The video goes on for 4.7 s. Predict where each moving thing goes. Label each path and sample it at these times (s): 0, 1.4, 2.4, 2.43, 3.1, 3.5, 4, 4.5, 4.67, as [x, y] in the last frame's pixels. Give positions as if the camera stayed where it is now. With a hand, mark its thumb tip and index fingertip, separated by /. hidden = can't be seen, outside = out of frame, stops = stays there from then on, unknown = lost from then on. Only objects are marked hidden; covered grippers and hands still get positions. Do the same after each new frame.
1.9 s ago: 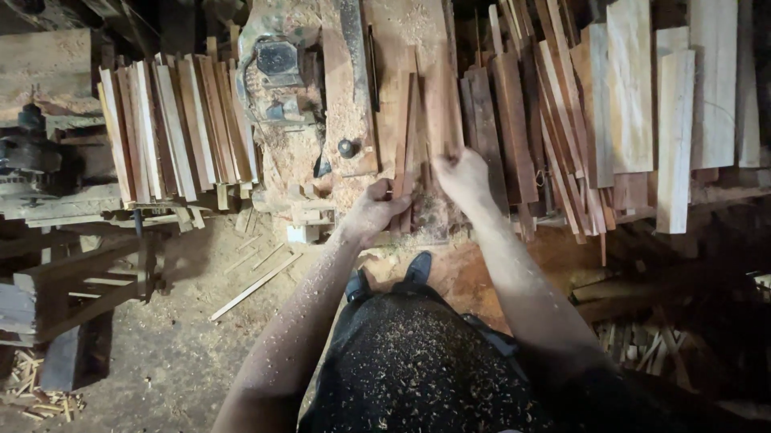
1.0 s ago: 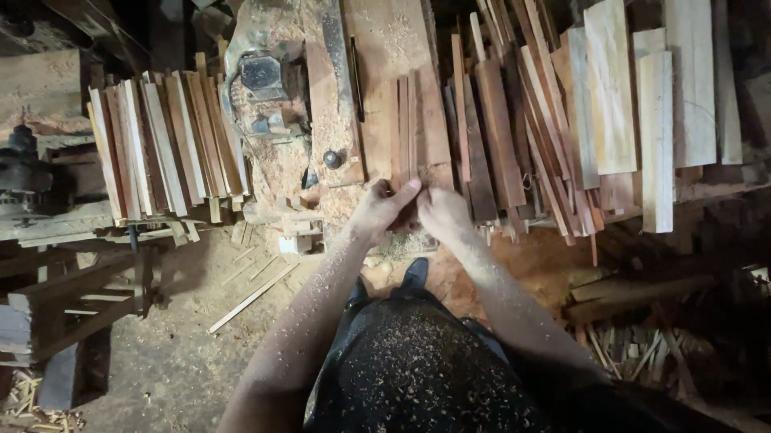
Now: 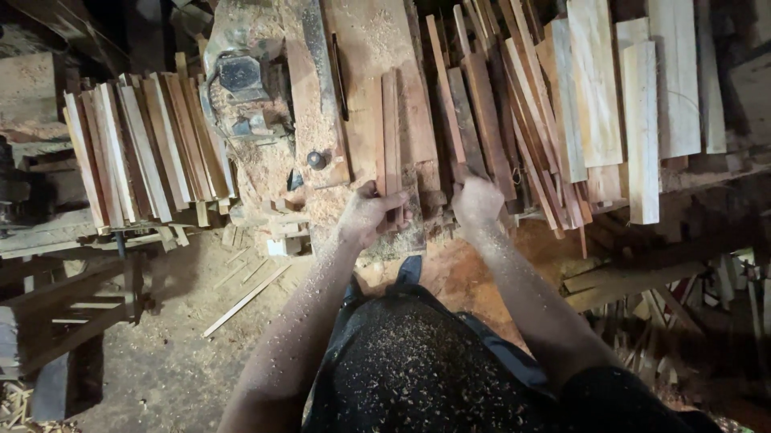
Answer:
bunch of reddish wood strips: [387, 144] [408, 144] [415, 124] [416, 123] [405, 124] [405, 116] stops
narrow pale wood slat: [466, 126] [468, 137] [414, 155] [407, 155] [371, 172] [363, 182] [347, 182] [342, 171] [340, 164]
left hand: [408, 194]/[397, 189] [423, 199]/[411, 193] [430, 188]/[420, 193] [424, 193]/[417, 195] [385, 215]/[379, 208] [379, 224]/[372, 216] [381, 246]/[359, 213] [368, 257]/[362, 204] [367, 245]/[358, 196]
right hand: [452, 187]/[458, 183] [453, 186]/[458, 179] [416, 184]/[426, 174] [412, 183]/[420, 176] [380, 133]/[411, 111] [359, 159]/[374, 151] [350, 161]/[356, 154] [348, 159]/[356, 155] [360, 186]/[370, 182]

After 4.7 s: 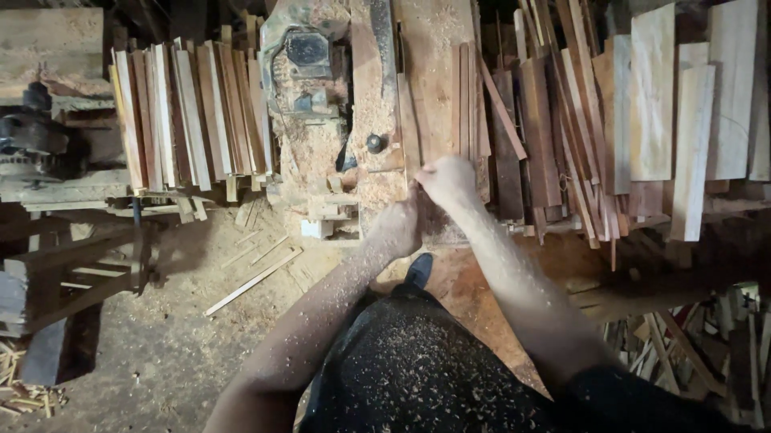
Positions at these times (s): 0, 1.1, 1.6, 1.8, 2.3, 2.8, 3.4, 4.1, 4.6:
narrow pale wood slat: [408, 147] [403, 95] [410, 175] [420, 182] [416, 177] [411, 170] [408, 154] [406, 107] [403, 94]
left hand: [415, 232]/[410, 183] [412, 162]/[406, 130] [414, 227]/[409, 224] [415, 203]/[420, 217] [430, 234]/[411, 202] [432, 265]/[408, 200] [414, 239]/[405, 183] [411, 185]/[401, 137] [409, 168]/[402, 130]
right hand: [411, 174]/[418, 172] [408, 123]/[411, 126] [427, 207]/[419, 201] [426, 186]/[410, 169] [411, 172]/[415, 165] [406, 164]/[411, 156] [403, 146]/[409, 141] [410, 140]/[410, 138] [411, 127]/[408, 130]

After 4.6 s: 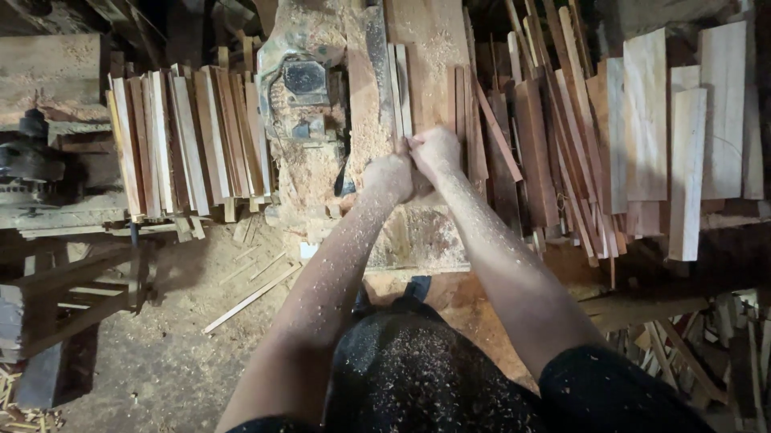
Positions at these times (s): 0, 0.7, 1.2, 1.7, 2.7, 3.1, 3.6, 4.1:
bunch of reddish wood strips: [460, 126] [460, 126] [460, 126] [470, 130] [373, 136] [214, 136] [163, 129] [144, 135]
narrow pale wood slat: [401, 112] [429, 180] [462, 129] [459, 129] [349, 141] [196, 142] [148, 134] hidden
left hand: [408, 185]/[400, 147] [452, 243]/[443, 215] [473, 209]/[460, 188] [454, 193]/[441, 182] [370, 217]/[370, 202] [224, 199]/[226, 191] [180, 180]/[170, 175] [110, 219]/[157, 225]
right hand: [409, 144]/[407, 146] [452, 205]/[453, 201] [511, 165]/[524, 156] [474, 177]/[479, 182] [373, 237]/[377, 227] [235, 218]/[241, 206] [192, 190]/[201, 166] [192, 167]/[221, 197]

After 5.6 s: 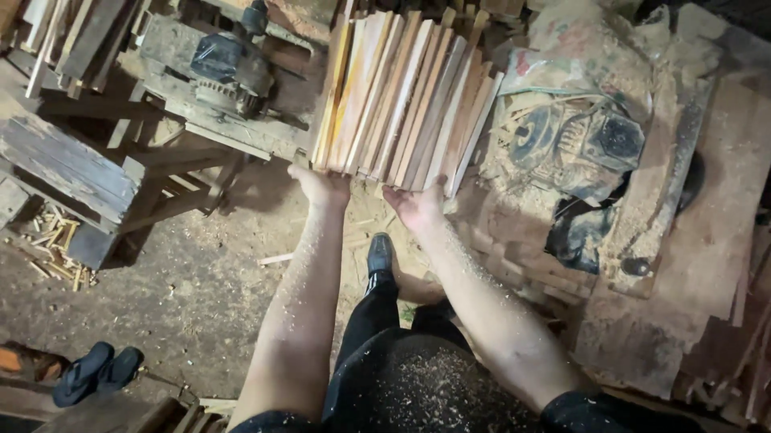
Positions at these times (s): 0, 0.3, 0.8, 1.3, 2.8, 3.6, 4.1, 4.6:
wide pinkish wood board: outside outside outside outside outside [745, 335] [686, 339] [695, 332]
left hand: [279, 157]/[315, 165] [278, 141]/[313, 151] [477, 220]/[477, 214] [710, 325]/[683, 298] outside [721, 334]/[699, 306] [618, 316]/[605, 304] [632, 328]/[616, 316]
right hand: [448, 176]/[410, 190] [453, 168]/[411, 187] [545, 216]/[492, 216] outside/[716, 299] outside [717, 322]/[712, 310] [662, 338]/[670, 327] [652, 320]/[675, 320]

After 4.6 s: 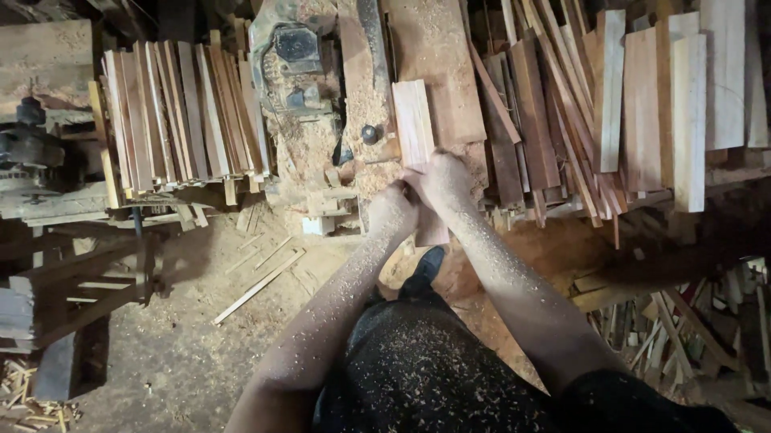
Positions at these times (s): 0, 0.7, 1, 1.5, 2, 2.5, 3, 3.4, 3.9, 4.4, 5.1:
wide pinkish wood board: [420, 162] [445, 136] [444, 127] [444, 127] [444, 127] [444, 127] [444, 127] [444, 127] [444, 127] [429, 152] [418, 152]
left hand: [414, 193]/[410, 191] [433, 169]/[427, 168] [379, 140]/[370, 131] [372, 139]/[371, 142] [372, 155]/[359, 145] [364, 168]/[360, 153] [373, 157]/[358, 145] [375, 139]/[373, 135] [372, 138]/[373, 133] [432, 203]/[419, 182] [422, 209]/[408, 183]
right hand: [396, 174]/[431, 166] [423, 145]/[453, 130] [393, 136]/[402, 145] [396, 136]/[392, 144] [401, 140]/[395, 144] [397, 145]/[395, 146] [401, 145]/[395, 147] [398, 136]/[394, 144] [394, 133]/[393, 141] [403, 156]/[440, 149] [394, 161]/[425, 151]

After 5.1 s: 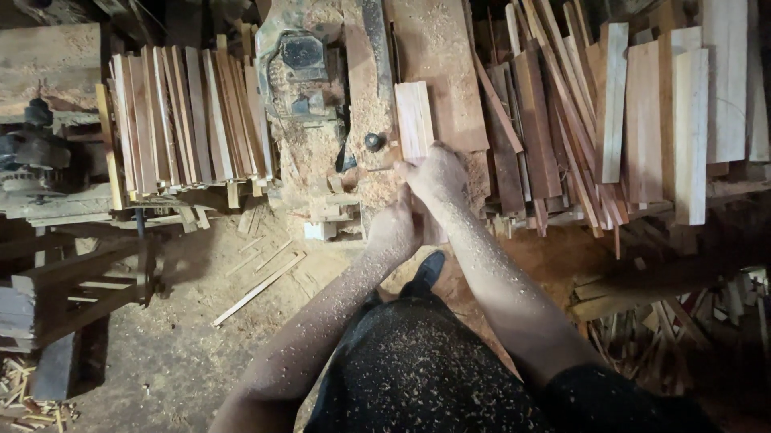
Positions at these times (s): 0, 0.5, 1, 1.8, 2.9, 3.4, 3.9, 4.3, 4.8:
wide pinkish wood board: [419, 162] [416, 149] [413, 130] [412, 103] [409, 77] [409, 67] [419, 154] [428, 176] [425, 172]
left hand: [422, 218]/[409, 192] [422, 234]/[410, 191] [421, 223]/[409, 170] [418, 191]/[408, 145] [408, 157]/[405, 126] [408, 142]/[407, 115] [439, 221]/[413, 200] [413, 193]/[417, 204] [425, 218]/[414, 199]
right hand: [395, 170]/[427, 161] [391, 155]/[422, 151] [386, 141]/[419, 137] [413, 134]/[422, 129] [413, 106]/[416, 106] [410, 99]/[415, 100] [424, 181]/[426, 178] [438, 170]/[444, 152] [430, 150]/[435, 151]

